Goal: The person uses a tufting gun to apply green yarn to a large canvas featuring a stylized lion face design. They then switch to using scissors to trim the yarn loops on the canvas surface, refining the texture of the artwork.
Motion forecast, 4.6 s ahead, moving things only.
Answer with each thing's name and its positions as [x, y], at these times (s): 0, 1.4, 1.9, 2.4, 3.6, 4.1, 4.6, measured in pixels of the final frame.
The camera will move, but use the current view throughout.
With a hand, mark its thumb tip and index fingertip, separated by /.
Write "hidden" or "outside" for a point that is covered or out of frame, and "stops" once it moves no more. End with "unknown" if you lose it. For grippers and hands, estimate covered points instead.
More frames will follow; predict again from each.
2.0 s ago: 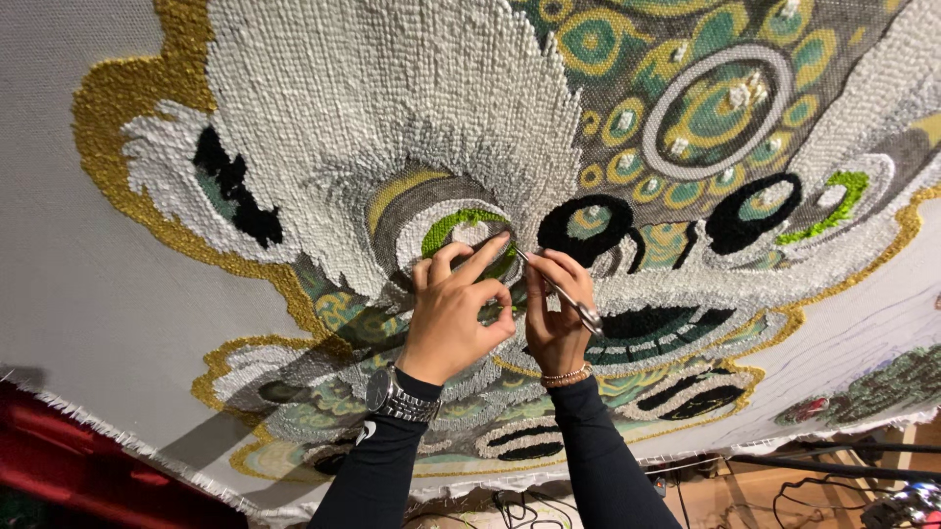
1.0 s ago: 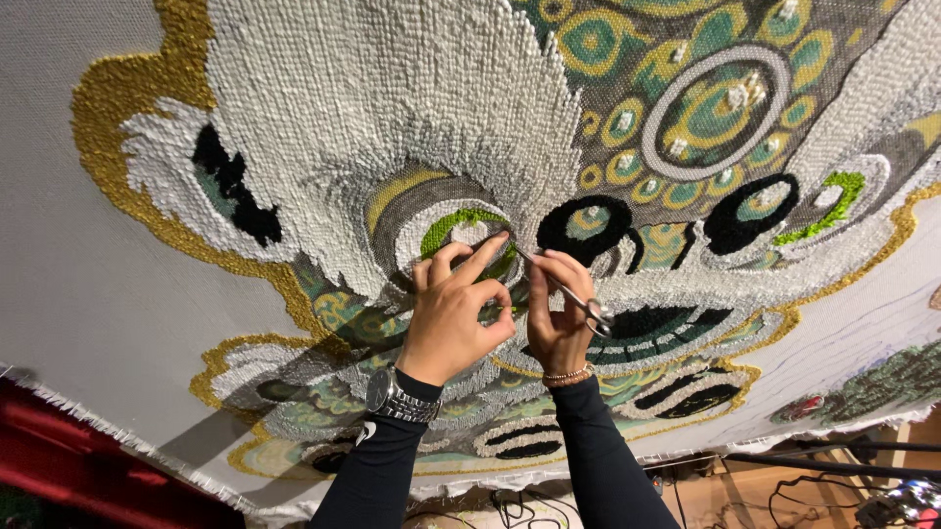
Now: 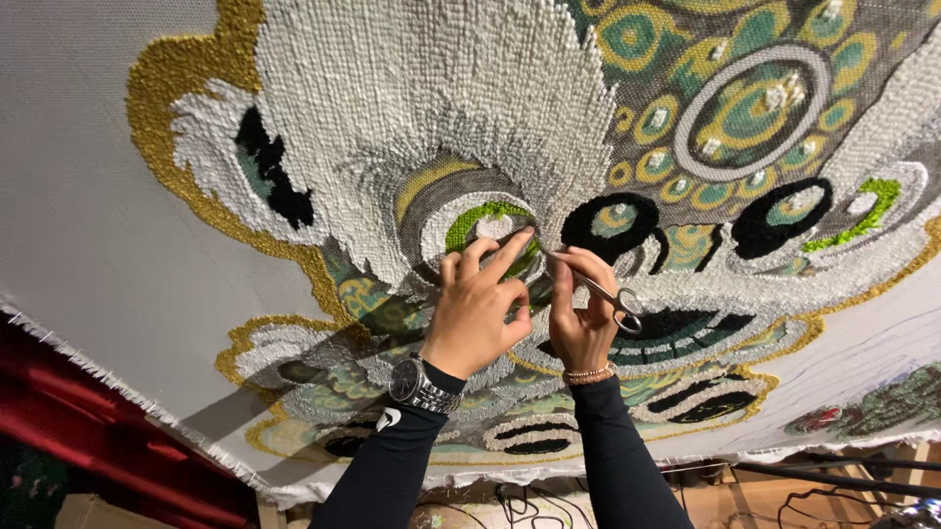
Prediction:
small metal scissors: [595, 287] [583, 251] [587, 249] [593, 243] [557, 239] [570, 242] [566, 240]
left hand: [520, 313]/[510, 314] [492, 220]/[482, 216] [492, 227]/[481, 223] [497, 238]/[487, 236] [494, 216]/[501, 174] [501, 215]/[499, 175] [501, 213]/[496, 176]
right hand: [562, 265]/[564, 256] [538, 232]/[535, 217] [538, 232]/[537, 219] [546, 226]/[542, 214] [516, 217]/[521, 202] stops

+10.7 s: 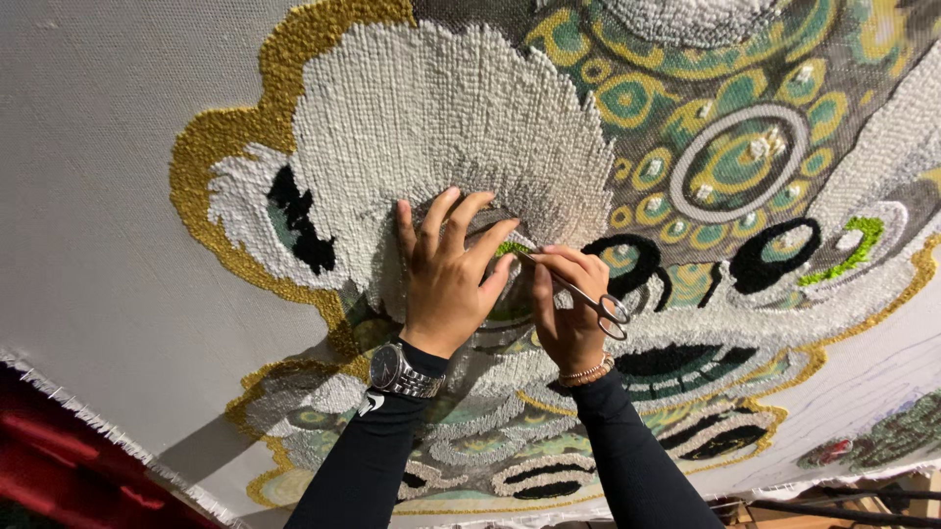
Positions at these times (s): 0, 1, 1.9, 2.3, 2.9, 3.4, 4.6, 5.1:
small metal scissors: [581, 294] [579, 294] [568, 293] [573, 291] [578, 291] [570, 288] [564, 287] [557, 285]
left hand: [515, 257]/[512, 225] [515, 261]/[513, 228] [515, 263]/[513, 227] [516, 261]/[512, 227] [516, 263]/[512, 226] [499, 256]/[501, 216] [486, 248]/[499, 216] [482, 250]/[500, 214]
right hand: [537, 265]/[537, 256] [538, 266]/[539, 255] [530, 268]/[532, 257] [536, 268]/[538, 258] [541, 267]/[541, 258] [527, 264]/[528, 252] [524, 267]/[524, 256] [519, 263]/[517, 251]

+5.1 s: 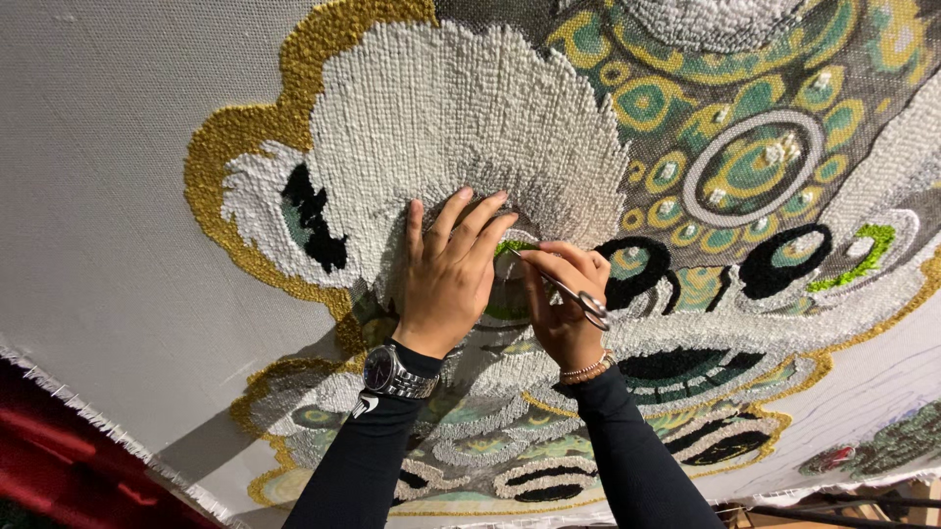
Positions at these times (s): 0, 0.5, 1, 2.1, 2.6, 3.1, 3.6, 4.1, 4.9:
left hand: [491, 253]/[510, 218] [489, 253]/[511, 217] [489, 251]/[512, 216] [492, 252]/[510, 217] [490, 252]/[510, 216] [489, 253]/[510, 216] [508, 267]/[512, 217] stops

